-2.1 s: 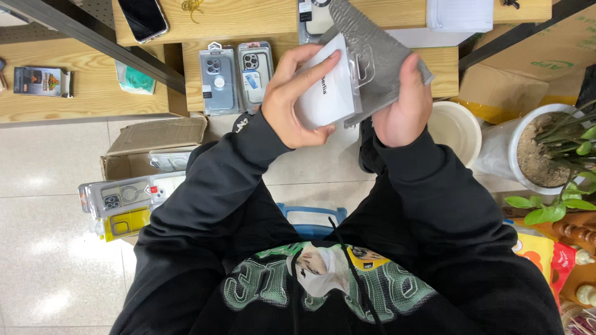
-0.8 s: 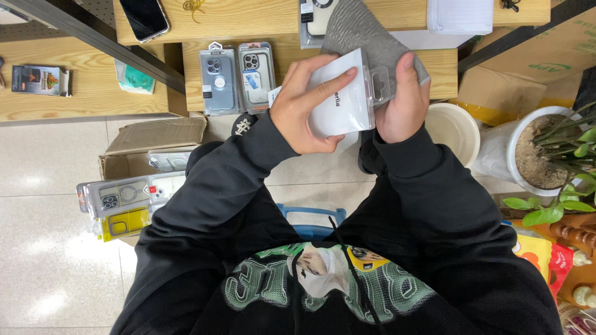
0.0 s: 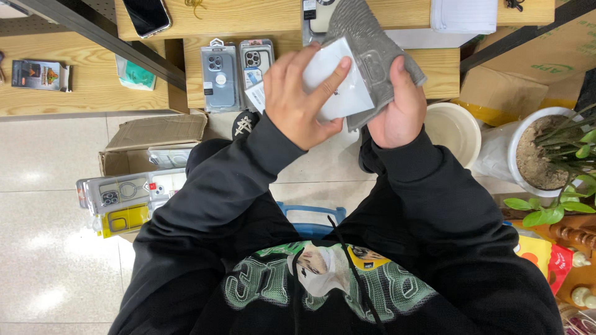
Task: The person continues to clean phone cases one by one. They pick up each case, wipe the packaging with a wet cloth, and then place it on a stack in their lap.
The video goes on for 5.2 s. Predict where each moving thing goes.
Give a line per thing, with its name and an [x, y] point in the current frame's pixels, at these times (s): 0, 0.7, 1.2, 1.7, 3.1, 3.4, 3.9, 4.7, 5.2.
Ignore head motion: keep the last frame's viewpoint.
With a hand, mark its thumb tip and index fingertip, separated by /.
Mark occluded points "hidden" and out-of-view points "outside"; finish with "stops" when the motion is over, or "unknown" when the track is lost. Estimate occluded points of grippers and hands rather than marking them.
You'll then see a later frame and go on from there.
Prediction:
white Berlia phone case package: [315, 84] [300, 77] [301, 77] [296, 64] [317, 109] [298, 89] [268, 69] [317, 112] [295, 91]
gray cleaning cloth: [377, 56] [349, 54] [345, 50] [358, 83] [324, 76] [301, 116] [335, 115] [328, 76] [296, 138]
left hand: [338, 116]/[343, 65] [337, 110]/[332, 51] [330, 104]/[327, 51] [339, 93]/[292, 29] [286, 70]/[332, 54] [245, 48]/[304, 38] [223, 34]/[266, 6] [291, 75]/[327, 58] [241, 51]/[305, 35]
right hand: [401, 63]/[372, 44] [353, 84]/[346, 51] [349, 82]/[342, 52] [364, 72]/[363, 52] [307, 139]/[300, 91] [291, 171]/[270, 138] [369, 112]/[356, 101] [310, 146]/[294, 93] [295, 202]/[269, 170]

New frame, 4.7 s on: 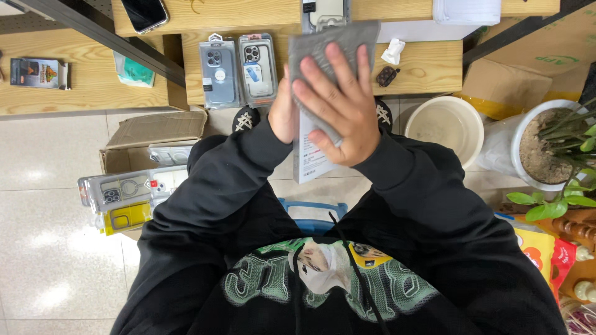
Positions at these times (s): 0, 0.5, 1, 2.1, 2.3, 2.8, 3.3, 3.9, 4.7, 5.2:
white Berlia phone case package: [319, 107] [297, 85] [315, 92] [297, 96] [268, 75] [315, 105] [279, 83] [270, 72] [274, 79] [325, 116]
gray cleaning cloth: [331, 70] [299, 133] [358, 113] [327, 108] [320, 119] [376, 83] [326, 106] [311, 116] [351, 107] [320, 108]
left hand: [293, 69]/[329, 52] [242, 44]/[307, 28] [295, 96]/[304, 45] [243, 81]/[282, 32] [201, 57]/[252, 12] [267, 71]/[311, 53] [218, 50]/[291, 25] [210, 56]/[254, 34] [214, 49]/[272, 25] [302, 86]/[337, 78]
right hand: [313, 141]/[297, 87] [298, 199]/[272, 166] [364, 151]/[381, 115] [325, 134]/[328, 96] [325, 144]/[318, 113] [403, 100]/[372, 55] [339, 145]/[323, 114] [321, 180]/[303, 137] [365, 130]/[356, 132] [305, 172]/[292, 129]

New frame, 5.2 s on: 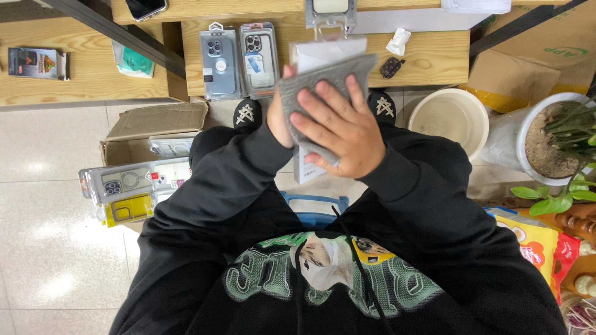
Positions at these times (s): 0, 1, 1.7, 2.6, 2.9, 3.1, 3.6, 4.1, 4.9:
white Berlia phone case package: [326, 107] [331, 111] [288, 65] [271, 65] [262, 62] [259, 60] [275, 66] [324, 68] [354, 97]
gray cleaning cloth: [321, 98] [384, 77] [299, 130] [307, 115] [336, 100] [345, 95] [345, 106] [360, 104] [350, 43]
left hand: [303, 76]/[339, 68] [305, 87]/[343, 55] [230, 31]/[302, 17] [211, 46]/[259, 31] [197, 42]/[264, 26] [185, 45]/[247, 10] [248, 78]/[244, 9] [351, 107]/[320, 27] [372, 146]/[352, 67]
right hand: [306, 164]/[293, 120] [395, 109]/[376, 86] [302, 183]/[276, 154] [304, 166]/[299, 124] [338, 127]/[334, 92] [365, 92]/[370, 112] [370, 92]/[357, 82] [376, 125]/[358, 97] [383, 88]/[347, 66]

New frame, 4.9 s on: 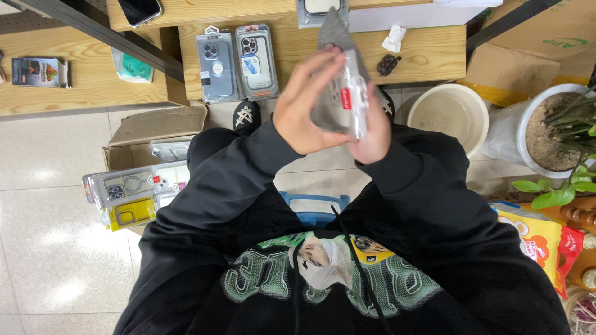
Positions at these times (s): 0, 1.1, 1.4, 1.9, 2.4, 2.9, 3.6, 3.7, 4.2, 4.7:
white Berlia phone case package: [343, 95] [276, 77] [295, 99] [247, 69] [293, 101] [283, 82] [270, 51] [290, 41] outside outside
gray cleaning cloth: [337, 42] [314, 131] [351, 71] [317, 106] [355, 83] [317, 114] [321, 146] [329, 127] [349, 48] [367, 51]
left hand: [363, 143]/[339, 66] [268, 85]/[250, 6] [269, 64]/[312, 40] [189, 38]/outside [309, 77]/[310, 38] [291, 41]/[276, 26] [269, 1]/[239, 0] outside [334, 42]/outside [319, 34]/outside
right hand: [372, 85]/[336, 64] [327, 102]/[317, 101] [364, 83]/[350, 71] [323, 123]/[313, 98] [366, 109]/[352, 67] [316, 135]/[304, 108] [319, 110]/[305, 109] [333, 85]/[320, 88] [359, 4]/[345, 11] [372, 2]/[356, 11]

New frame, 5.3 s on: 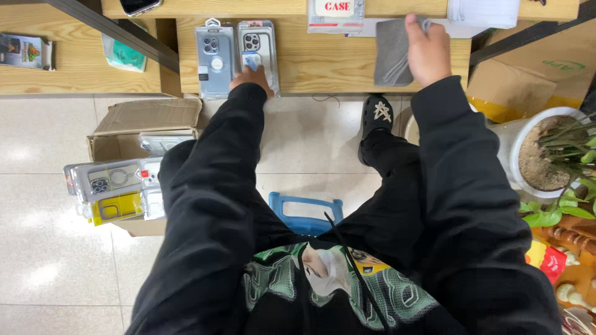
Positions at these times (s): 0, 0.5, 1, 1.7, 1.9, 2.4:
gray cleaning cloth: [396, 53] [383, 61] [378, 85] [380, 92] [361, 114] [351, 108]
packaged clear phone case with blue label: [257, 56] [262, 43] [328, 105] [334, 123] [304, 168] [265, 211]
left hand: [269, 94]/[259, 72] [282, 77]/[246, 53] [331, 123]/[299, 83] [305, 82]/[304, 39] [287, 102]/[292, 33] [265, 92]/[301, 40]
right hand: [410, 11]/[418, 44] [391, 34]/[403, 63] [375, 63]/[388, 78] [368, 80]/[352, 66] [347, 102]/[334, 87] [375, 75]/[374, 77]

